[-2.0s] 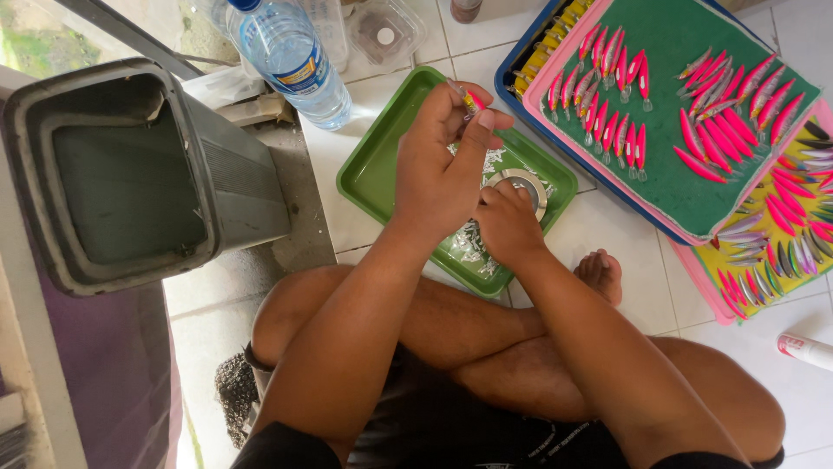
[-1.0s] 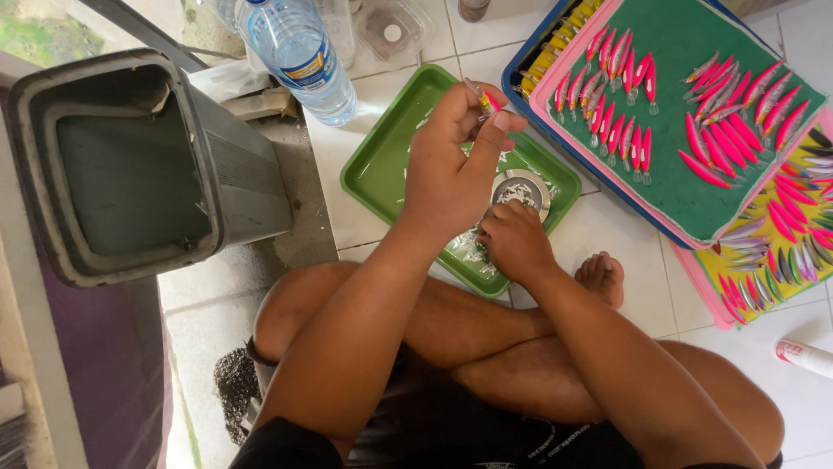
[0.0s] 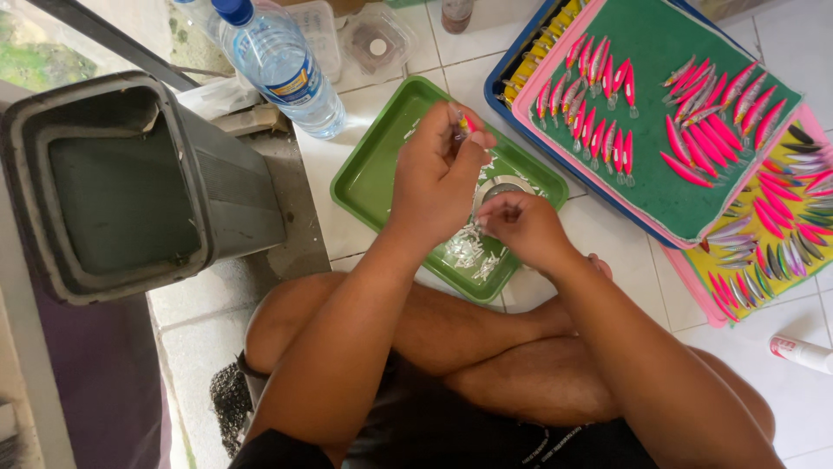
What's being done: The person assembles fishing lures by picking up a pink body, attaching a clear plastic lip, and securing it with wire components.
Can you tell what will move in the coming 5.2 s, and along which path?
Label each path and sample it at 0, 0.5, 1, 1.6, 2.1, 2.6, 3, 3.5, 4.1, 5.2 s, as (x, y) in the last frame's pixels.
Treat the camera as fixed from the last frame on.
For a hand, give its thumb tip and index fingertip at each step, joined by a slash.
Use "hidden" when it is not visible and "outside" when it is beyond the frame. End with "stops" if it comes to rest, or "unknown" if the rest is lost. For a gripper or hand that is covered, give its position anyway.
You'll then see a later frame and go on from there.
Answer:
pink fishing lure with clear lip: (465, 125) (505, 194) (507, 189) (503, 191) (502, 193) (467, 159) (467, 161) (470, 162) stops
left hand: (473, 136)/(481, 131) (552, 210)/(560, 187) (555, 208)/(554, 194) (544, 208)/(541, 199) (545, 206)/(541, 197) (517, 160)/(515, 148) (520, 161)/(515, 149) (523, 162)/(518, 148) stops
right hand: (485, 223)/(477, 213) (543, 197)/(531, 187) (544, 208)/(542, 202) (566, 197)/(557, 203) (562, 197)/(559, 202) (522, 215)/(521, 214) (515, 213)/(502, 215) (515, 212)/(504, 209) stops

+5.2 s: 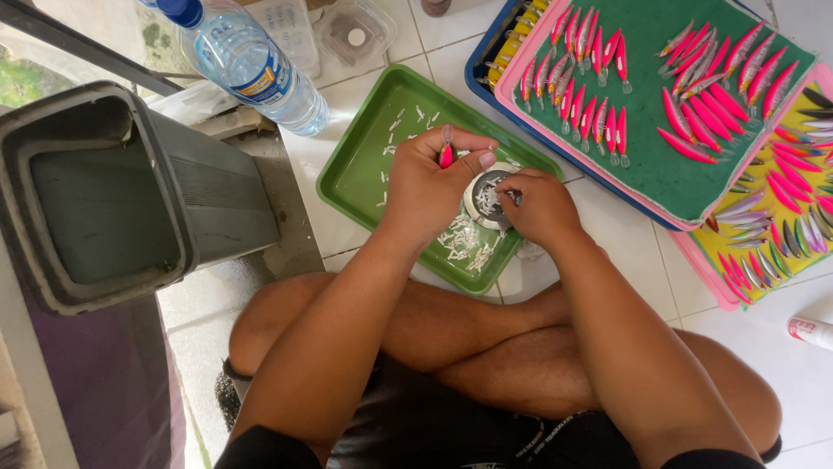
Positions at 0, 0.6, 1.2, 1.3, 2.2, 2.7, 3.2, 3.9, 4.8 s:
pink fishing lure with clear lip: (446, 155) (447, 155) (447, 155) (447, 156) (445, 154) (445, 152) (469, 173) (474, 183) (504, 158)
small white sticker piece: hidden hidden hidden hidden hidden (495, 167) (511, 189) (510, 211) (569, 164)
left hand: (501, 148)/(494, 133) (500, 147)/(494, 133) (500, 147)/(494, 133) (500, 148)/(494, 134) (499, 146)/(493, 131) (502, 158)/(496, 141) (520, 198)/(518, 181) (518, 219)/(518, 202) (515, 177)/(527, 138)
right hand: (507, 195)/(499, 194) (502, 197)/(495, 195) (506, 198)/(488, 189) (506, 199)/(491, 187) (509, 188)/(497, 176) (512, 173)/(502, 165) (518, 190)/(508, 189) (514, 214)/(511, 214) (563, 171)/(582, 163)

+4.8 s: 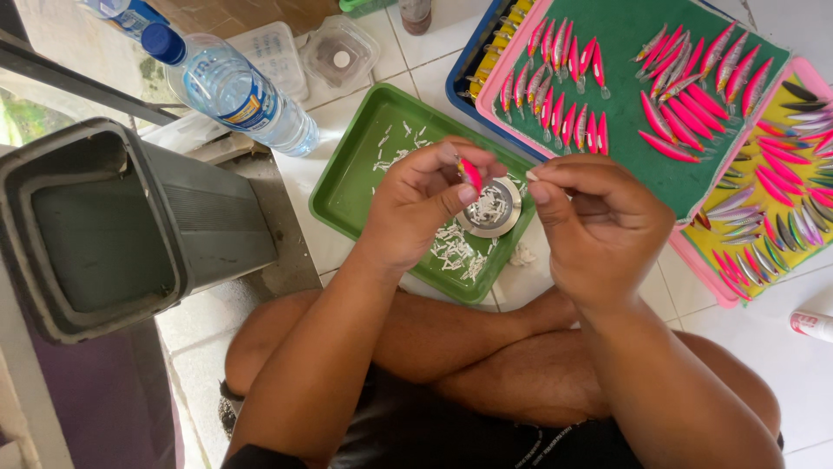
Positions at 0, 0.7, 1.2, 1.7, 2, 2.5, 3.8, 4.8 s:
small white sticker piece: (531, 176) (482, 182) (481, 179) (482, 178) (484, 176) (484, 172) (485, 173) (475, 174)
left hand: (481, 191)/(491, 153) (476, 180)/(484, 161) (477, 179)/(487, 162) (477, 178)/(486, 161) (480, 178)/(488, 154) (470, 164)/(485, 151) (475, 167)/(483, 151) (465, 157)/(483, 139)
right hand: (526, 183)/(543, 174) (490, 179)/(490, 184) (491, 176)/(491, 183) (491, 175)/(490, 182) (494, 174)/(491, 180) (496, 168)/(493, 177) (492, 170)/(489, 179) (477, 182)/(477, 181)

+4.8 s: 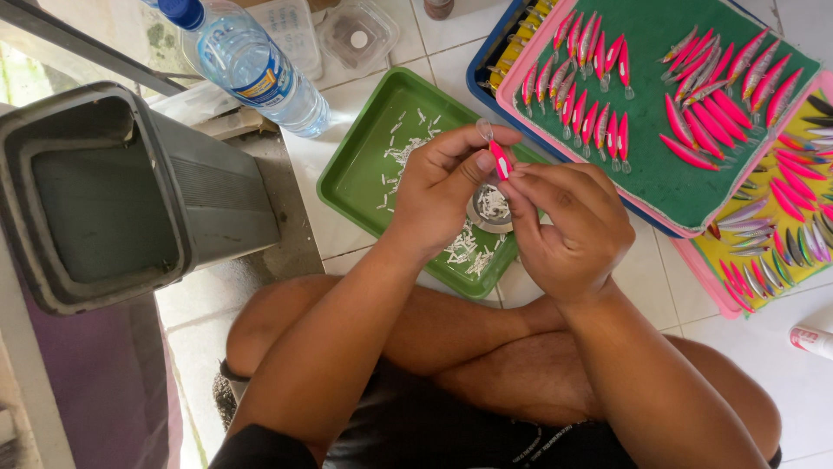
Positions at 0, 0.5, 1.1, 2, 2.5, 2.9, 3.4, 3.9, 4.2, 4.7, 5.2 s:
pink fishing lure with clear lip: (498, 159) (497, 173) (503, 179) (505, 177) (503, 173) (506, 184) (527, 152) (563, 150) (541, 156) (528, 174) (542, 176)
small white sticker piece: (502, 165) (500, 174) (507, 181) (506, 175) (506, 172) (509, 183) (532, 152) (565, 165) (546, 169) (540, 173) (541, 174)
left hand: (493, 147)/(512, 129) (498, 148)/(523, 132) (508, 160)/(531, 142) (510, 157)/(527, 145) (504, 152)/(522, 138) (508, 161)/(523, 149) (528, 168)/(526, 155) (557, 197)/(560, 175) (514, 167)/(524, 130) (529, 184)/(521, 159) (554, 210)/(535, 173)
right hand: (506, 173)/(507, 173) (525, 167)/(532, 154) (507, 176)/(520, 163) (507, 173)/(519, 165) (499, 178)/(511, 163) (524, 171)/(517, 169) (540, 186)/(528, 185) (536, 186)/(549, 158) (539, 189)/(553, 161) (547, 187)/(558, 163) (555, 164)/(566, 135)

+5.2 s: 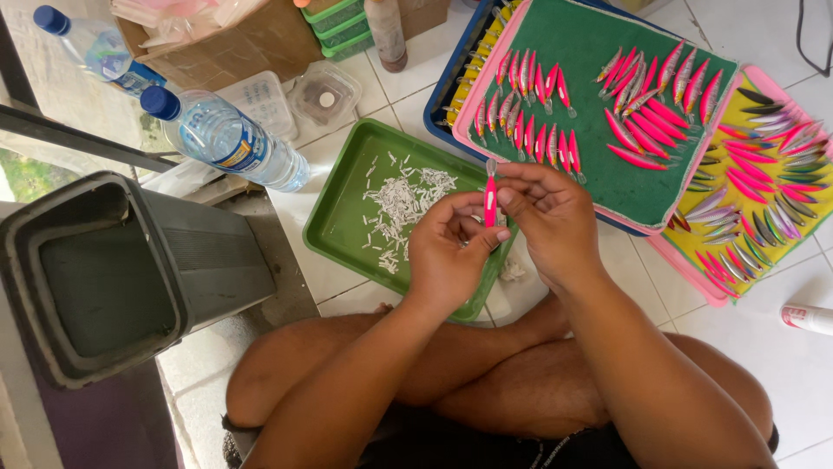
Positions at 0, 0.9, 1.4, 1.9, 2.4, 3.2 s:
pink fishing lure with clear lip: (491, 201) (473, 210) (468, 208) (468, 214) (471, 224) (472, 229)
small white sticker piece: (489, 199) (472, 208) (468, 211) (468, 214) (472, 223) (474, 228)
left hand: (507, 230)/(485, 199) (464, 190)/(473, 181) (461, 189)/(470, 192) (466, 192)/(473, 194) (474, 203)/(480, 202) (478, 208)/(480, 201)
right hand: (499, 189)/(504, 163) (479, 213)/(475, 197) (470, 225)/(472, 202) (468, 228)/(470, 210) (475, 213)/(468, 220) (475, 220)/(474, 226)

